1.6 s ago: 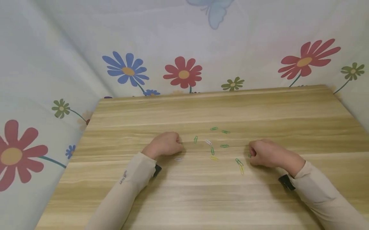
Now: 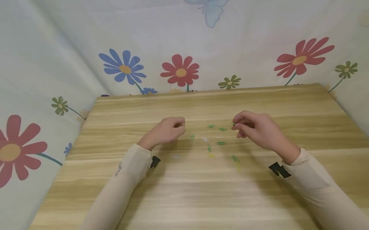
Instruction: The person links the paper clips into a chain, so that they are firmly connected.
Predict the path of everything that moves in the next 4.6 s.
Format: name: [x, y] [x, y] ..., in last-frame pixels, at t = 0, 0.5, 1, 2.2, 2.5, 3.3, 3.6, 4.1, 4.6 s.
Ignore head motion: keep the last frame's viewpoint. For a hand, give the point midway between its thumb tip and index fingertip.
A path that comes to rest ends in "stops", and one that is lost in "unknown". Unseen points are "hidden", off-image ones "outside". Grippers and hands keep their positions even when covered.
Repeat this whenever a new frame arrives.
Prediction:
green paper clip: hidden [195, 113] [200, 111] [203, 118] [203, 119] hidden hidden hidden hidden
green paper clip: [234, 124] [212, 111] [207, 117] [208, 116] [207, 118] [201, 110] [199, 107] [193, 100] [191, 100]
left hand: [178, 130] [191, 114] [197, 112] [201, 118] [200, 119] [193, 114] [191, 112] [185, 105] [183, 105]
right hand: [229, 126] [209, 113] [205, 119] [208, 117] [207, 119] [215, 119] [218, 127] [219, 133] [222, 137]

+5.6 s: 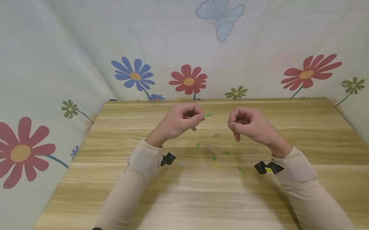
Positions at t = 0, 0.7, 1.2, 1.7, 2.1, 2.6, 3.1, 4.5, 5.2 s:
green paper clip: [208, 115] [219, 125] [219, 125] [217, 121] [219, 124] [219, 124] [215, 123] [215, 133] hidden
green paper clip: [229, 123] [227, 122] [225, 123] [225, 121] [226, 121] [226, 121] [222, 126] [223, 126] [204, 108]
left hand: [199, 120] [207, 129] [207, 128] [204, 125] [206, 129] [207, 129] [203, 126] [213, 132] [197, 117]
right hand: [227, 126] [224, 122] [220, 124] [222, 123] [225, 123] [224, 122] [220, 127] [223, 123] [222, 151]

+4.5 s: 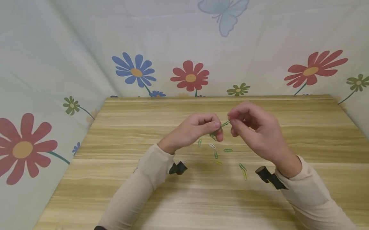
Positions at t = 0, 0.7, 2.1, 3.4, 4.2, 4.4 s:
green paper clip: [213, 136] hidden hidden [228, 140] hidden hidden
green paper clip: [217, 130] hidden hidden [225, 135] hidden hidden
green paper clip: [225, 123] [206, 105] [220, 116] [224, 128] hidden hidden
green paper clip: [228, 151] [228, 151] [223, 125] [226, 121] [210, 111] [209, 111]
left hand: [215, 129] [199, 114] [209, 124] [220, 124] [202, 118] [199, 116]
right hand: [226, 120] [224, 149] [222, 123] [226, 121] [224, 127] [226, 145]

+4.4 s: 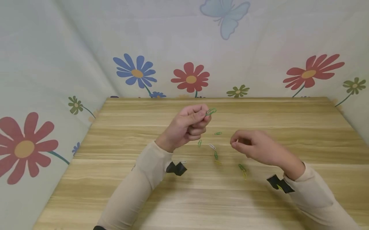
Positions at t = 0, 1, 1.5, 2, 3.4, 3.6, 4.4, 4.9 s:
green paper clip: hidden hidden [197, 127] [199, 124] hidden hidden hidden [210, 142]
green paper clip: hidden hidden [196, 120] [198, 117] hidden hidden hidden [211, 135]
green paper clip: [211, 112] [210, 107] [205, 99] [205, 100] [214, 114] [218, 116] [217, 118] [220, 130]
green paper clip: [242, 168] hidden hidden hidden [231, 118] [226, 114] [228, 117] [227, 125]
left hand: [201, 117] [202, 115] [198, 108] [198, 108] [206, 117] [208, 119] [207, 121] [217, 126]
right hand: [227, 145] [239, 164] [241, 164] [241, 164] [227, 117] [222, 114] [228, 118] [224, 123]

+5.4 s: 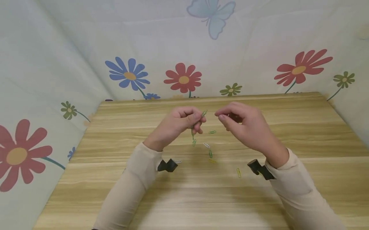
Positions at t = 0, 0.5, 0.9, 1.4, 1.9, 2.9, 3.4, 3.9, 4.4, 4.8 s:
green paper clip: [193, 139] [178, 124] [174, 124] [176, 127] [176, 127] [187, 133] [187, 135] [191, 135] [197, 141] [204, 143]
green paper clip: [192, 132] hidden hidden hidden hidden hidden hidden hidden hidden [204, 138]
green paper clip: [204, 113] [182, 97] [178, 94] [182, 97] [185, 99] [202, 113] [202, 115] [206, 118] [211, 120] [207, 125]
white paper clip: [206, 145] [206, 145] [206, 145] [203, 139] [199, 132] [204, 114] [203, 114] [207, 115] [215, 111] [210, 114]
left hand: [199, 119] [178, 105] [174, 104] [176, 105] [179, 107] [195, 117] [197, 120] [200, 121] [204, 124] [207, 121]
right hand: [213, 118] [210, 136] [204, 144] [203, 147] [196, 134] [204, 112] [202, 112] [204, 114] [210, 111] [207, 111]

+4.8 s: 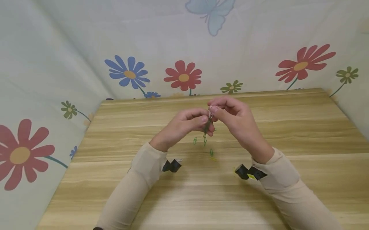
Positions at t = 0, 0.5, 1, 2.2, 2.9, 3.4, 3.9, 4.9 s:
green paper clip: [205, 142] [196, 144] [178, 138] [178, 134] [179, 135] [178, 134] [182, 138] [172, 134]
green paper clip: [205, 136] [197, 138] hidden hidden hidden hidden hidden [170, 129]
green paper clip: [208, 123] [199, 125] hidden hidden hidden hidden hidden hidden
white paper clip: [210, 112] [206, 113] [193, 107] [190, 97] [203, 111] [200, 108] [205, 111] hidden
green paper clip: [212, 130] [212, 130] [212, 130] [212, 113] [207, 107] [204, 107] [211, 107] [180, 99]
left hand: [208, 120] [198, 120] [182, 114] [183, 106] [194, 115] [192, 112] [197, 116] [177, 106]
right hand: [207, 109] [207, 111] [209, 120] [209, 116] [207, 110] [207, 111] [216, 105] [204, 116]

